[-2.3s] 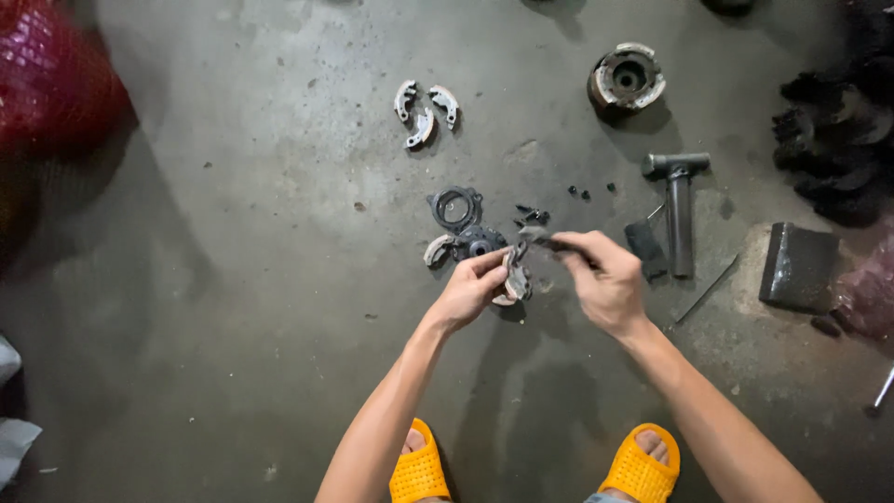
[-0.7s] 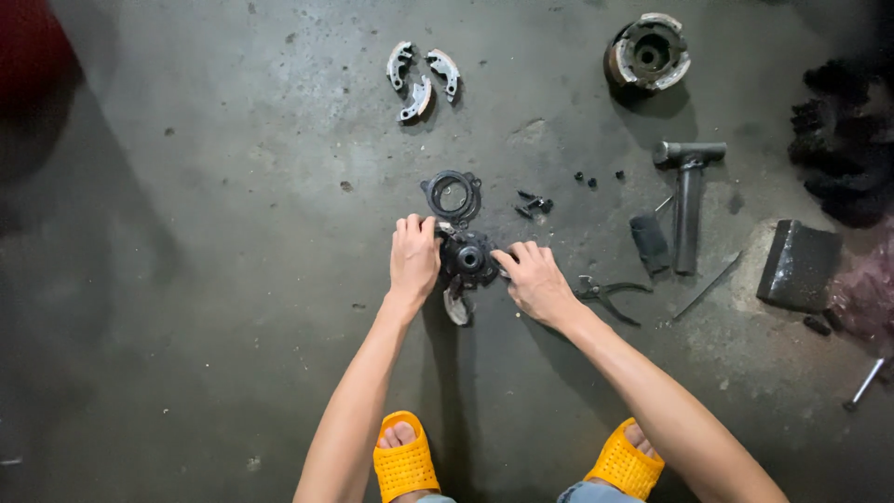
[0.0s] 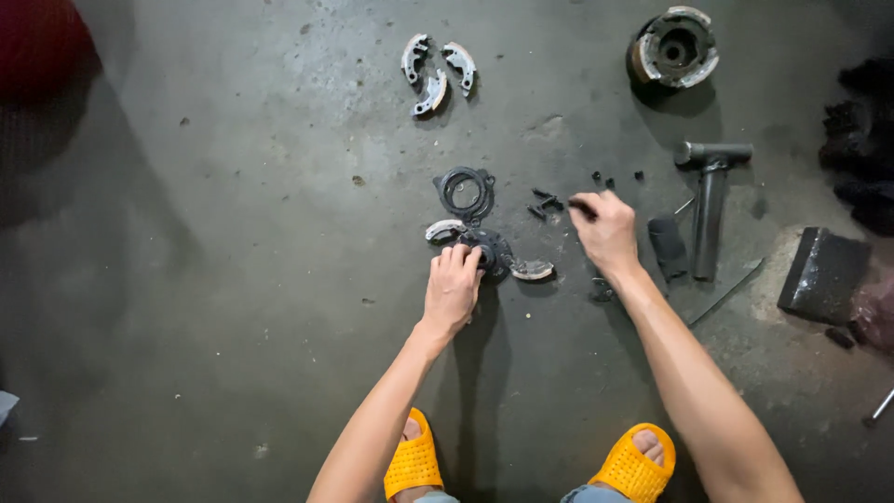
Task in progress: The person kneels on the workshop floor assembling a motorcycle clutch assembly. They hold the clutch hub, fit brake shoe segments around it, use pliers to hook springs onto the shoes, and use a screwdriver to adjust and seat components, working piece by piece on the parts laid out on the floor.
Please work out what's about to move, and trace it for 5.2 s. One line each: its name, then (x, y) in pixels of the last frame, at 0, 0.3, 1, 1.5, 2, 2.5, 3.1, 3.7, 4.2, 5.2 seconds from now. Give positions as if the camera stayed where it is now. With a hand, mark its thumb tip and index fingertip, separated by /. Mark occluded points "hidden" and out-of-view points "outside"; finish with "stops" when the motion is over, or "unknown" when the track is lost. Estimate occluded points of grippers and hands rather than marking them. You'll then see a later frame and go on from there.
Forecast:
round black clutch hub: (483, 254) (479, 252) (479, 254) (477, 263) (500, 254) (498, 252) (498, 253) (503, 254) (507, 253) (519, 268)
curved silver clutch shoe: (444, 229) (444, 229) (444, 229) (442, 248) hidden hidden hidden hidden hidden hidden
curved silver clutch shoe: (532, 270) (532, 270) (532, 270) (501, 248) (485, 225) hidden hidden hidden hidden hidden
left hand: (482, 274)/(480, 248) (475, 269)/(477, 251) (477, 272)/(480, 257) (486, 269)/(489, 239) (499, 268)/(477, 222) (500, 266)/(478, 231) (499, 269)/(484, 222) (500, 267)/(487, 222) (504, 267)/(489, 223) (515, 249)/(514, 228)
right hand: (571, 210)/(571, 199) (506, 241)/(505, 227) (503, 250)/(503, 219) (576, 228)/(580, 213) (562, 216)/(566, 205) (527, 240)/(526, 228) (521, 246)/(519, 233) (529, 259)/(535, 221) (546, 252)/(545, 218) (539, 244)/(528, 245)

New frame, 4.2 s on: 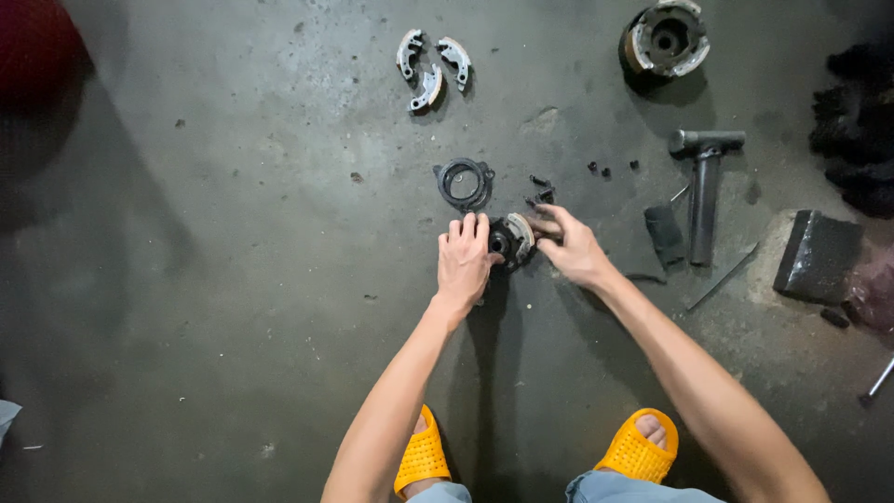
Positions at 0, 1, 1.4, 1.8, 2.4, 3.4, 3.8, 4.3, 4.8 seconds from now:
round black clutch hub: (501, 245) (510, 256) (503, 257) (488, 251) (492, 249) (535, 259) (544, 262) (558, 284) (538, 268)
left hand: (499, 259)/(483, 216) (510, 240)/(508, 219) (508, 248)/(511, 245) (482, 280)/(468, 224) (500, 292)/(474, 223) (551, 326)/(524, 217) (571, 332)/(543, 220) (572, 358)/(588, 259) (577, 345)/(555, 238)
right hand: (540, 242)/(538, 209) (533, 234)/(522, 236) (522, 263)/(519, 247) (529, 239)/(528, 227) (514, 241)/(517, 232) (583, 241)/(542, 229) (548, 316)/(549, 223) (592, 269)/(535, 237) (556, 318)/(547, 228)

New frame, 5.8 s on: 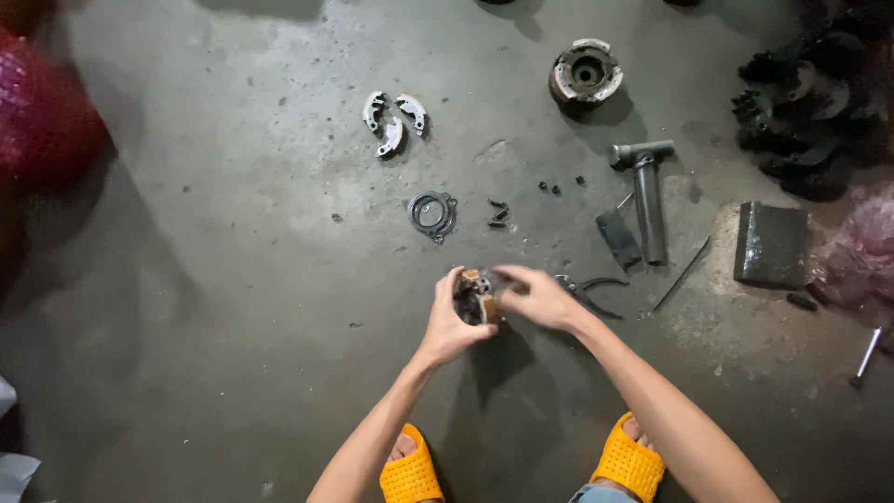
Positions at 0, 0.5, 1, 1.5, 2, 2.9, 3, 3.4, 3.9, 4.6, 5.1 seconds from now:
black-handled pliers: (588, 292) (588, 292) (564, 277) (596, 231) (512, 267) (495, 279) (496, 280) (497, 282) (499, 287) (501, 277) (496, 284)
round black clutch hub: (474, 298) (469, 275) (481, 262) (477, 252) stops
small black coil spring: (497, 224) (508, 228) (479, 247) (459, 238) (459, 236) (474, 251) (475, 257) (475, 259) (480, 262) hidden hidden
left hand: (493, 328)/(461, 265) (473, 314)/(486, 246) (478, 254)/(482, 243) (448, 240)/(455, 230) (455, 245)/(460, 232) (471, 257)/(473, 243) (475, 261)/(475, 246) (473, 266)/(476, 252) (479, 266)/(481, 252) (457, 247)/(458, 234) (462, 251)/(461, 240)
right hand: (496, 311)/(487, 273) (508, 241)/(514, 235) (532, 259)/(532, 258) (591, 212)/(598, 200) (524, 271)/(504, 276) (497, 290)/(509, 301) (499, 291)/(510, 302) (499, 293)/(514, 306) (493, 304)/(497, 312) (503, 290)/(507, 310) (497, 291)/(512, 308)

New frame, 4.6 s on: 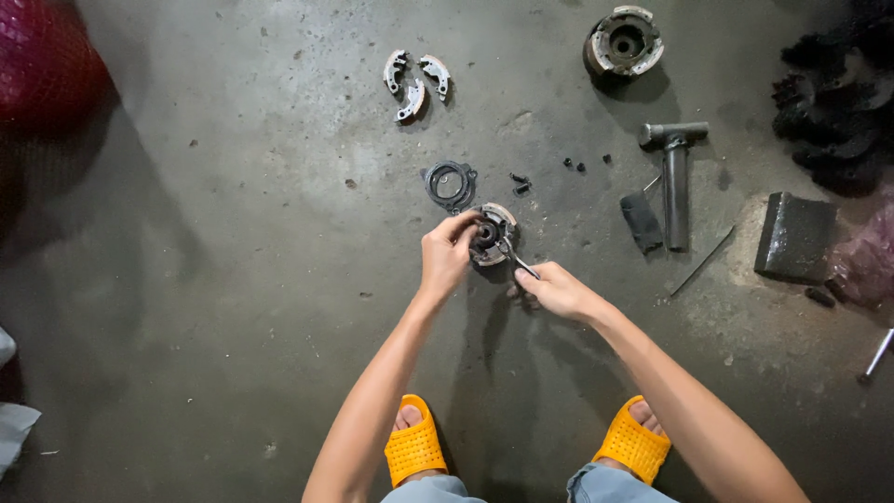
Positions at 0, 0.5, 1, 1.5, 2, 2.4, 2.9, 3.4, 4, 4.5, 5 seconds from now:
black-handled pliers: (518, 261) (514, 267) (514, 265) (514, 265) (515, 271) (517, 265) (596, 256) (580, 240) (533, 249) (531, 252) (529, 257)
small black coil spring: hidden hidden hidden hidden hidden hidden (515, 200) (525, 191) (505, 212) (506, 219) (509, 230)
left hand: (474, 228)/(476, 213) (478, 232)/(478, 221) (479, 236)/(483, 224) (487, 248)/(491, 234) (492, 246)/(495, 234) (494, 243)/(498, 232) (538, 239)/(537, 235) (524, 203)/(526, 174) (501, 217)/(503, 206) (502, 226)/(503, 215) (502, 243)/(510, 226)
right hand: (517, 274)/(519, 296) (512, 275)/(525, 293) (510, 274)/(525, 289) (512, 275)/(525, 290) (503, 283)/(508, 298) (511, 279)/(511, 291) (592, 261)/(584, 279) (577, 244)/(564, 255) (530, 259)/(541, 277) (529, 265)/(543, 279) (528, 269)/(544, 285)

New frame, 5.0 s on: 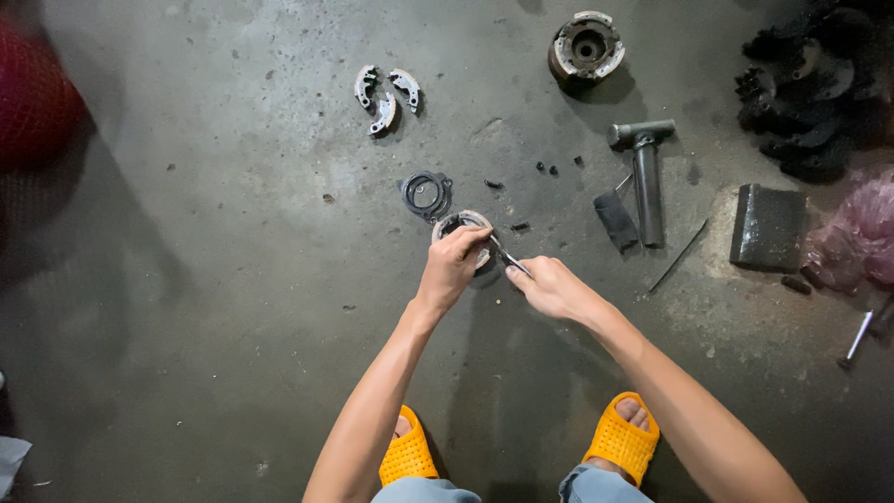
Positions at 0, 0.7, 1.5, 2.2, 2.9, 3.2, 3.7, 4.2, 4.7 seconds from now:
black-handled pliers: (510, 258) (509, 256) (510, 263) (506, 259) (508, 260) (507, 261) (537, 258) (544, 263) (501, 250)
small black coil spring: (493, 183) (493, 183) (493, 183) (493, 183) (493, 183) (493, 183) (493, 183) (479, 193) (465, 203)
left hand: (482, 246)/(489, 229) (483, 236)/(487, 223) (467, 226)/(466, 215) (478, 240)/(482, 227) (485, 244)/(488, 230) (484, 241)/(489, 228) (504, 228)/(513, 215) (481, 204)/(484, 194) (461, 212)/(464, 199)
right hand: (509, 270)/(526, 285) (501, 274)/(513, 278) (507, 273)/(513, 287) (505, 271)/(521, 284) (501, 280)/(513, 286) (500, 282)/(508, 287) (536, 269)/(534, 283) (540, 268)/(531, 287) (497, 257)/(504, 273)

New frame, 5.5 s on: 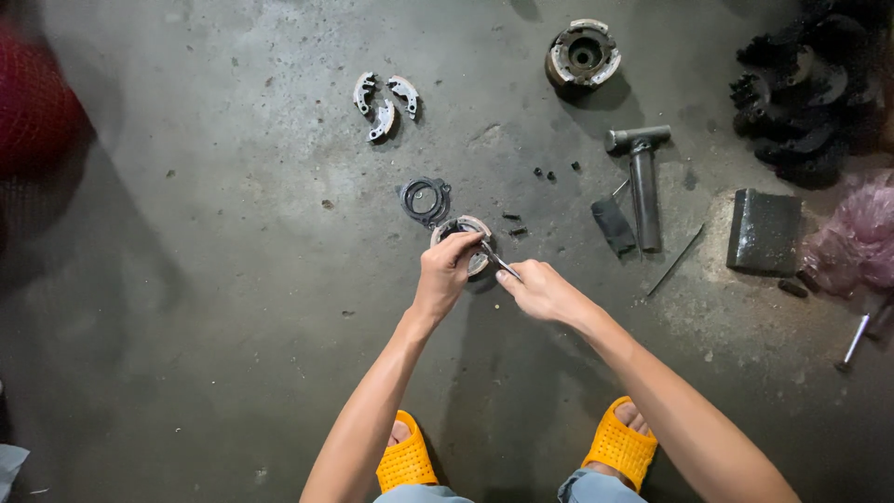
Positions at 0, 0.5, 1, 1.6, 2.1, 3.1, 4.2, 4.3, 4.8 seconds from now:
black-handled pliers: (501, 264) (501, 265) (503, 264) (502, 269) (504, 266) (508, 271) (516, 248) (511, 253) (499, 242)
left hand: (475, 249)/(478, 234) (479, 245)/(483, 231) (479, 244)/(485, 228) (462, 230)/(462, 222) (471, 238)/(471, 223) (486, 254)/(490, 241) (488, 273)/(493, 270) (485, 278)/(481, 267) (441, 280)/(438, 277)
right hand: (499, 274)/(515, 286) (493, 289)/(503, 290) (499, 278)/(505, 291) (499, 280)/(508, 299) (500, 274)/(511, 290) (500, 282)/(510, 300) (505, 271)/(499, 264) (505, 274)/(500, 270) (497, 252)/(501, 251)

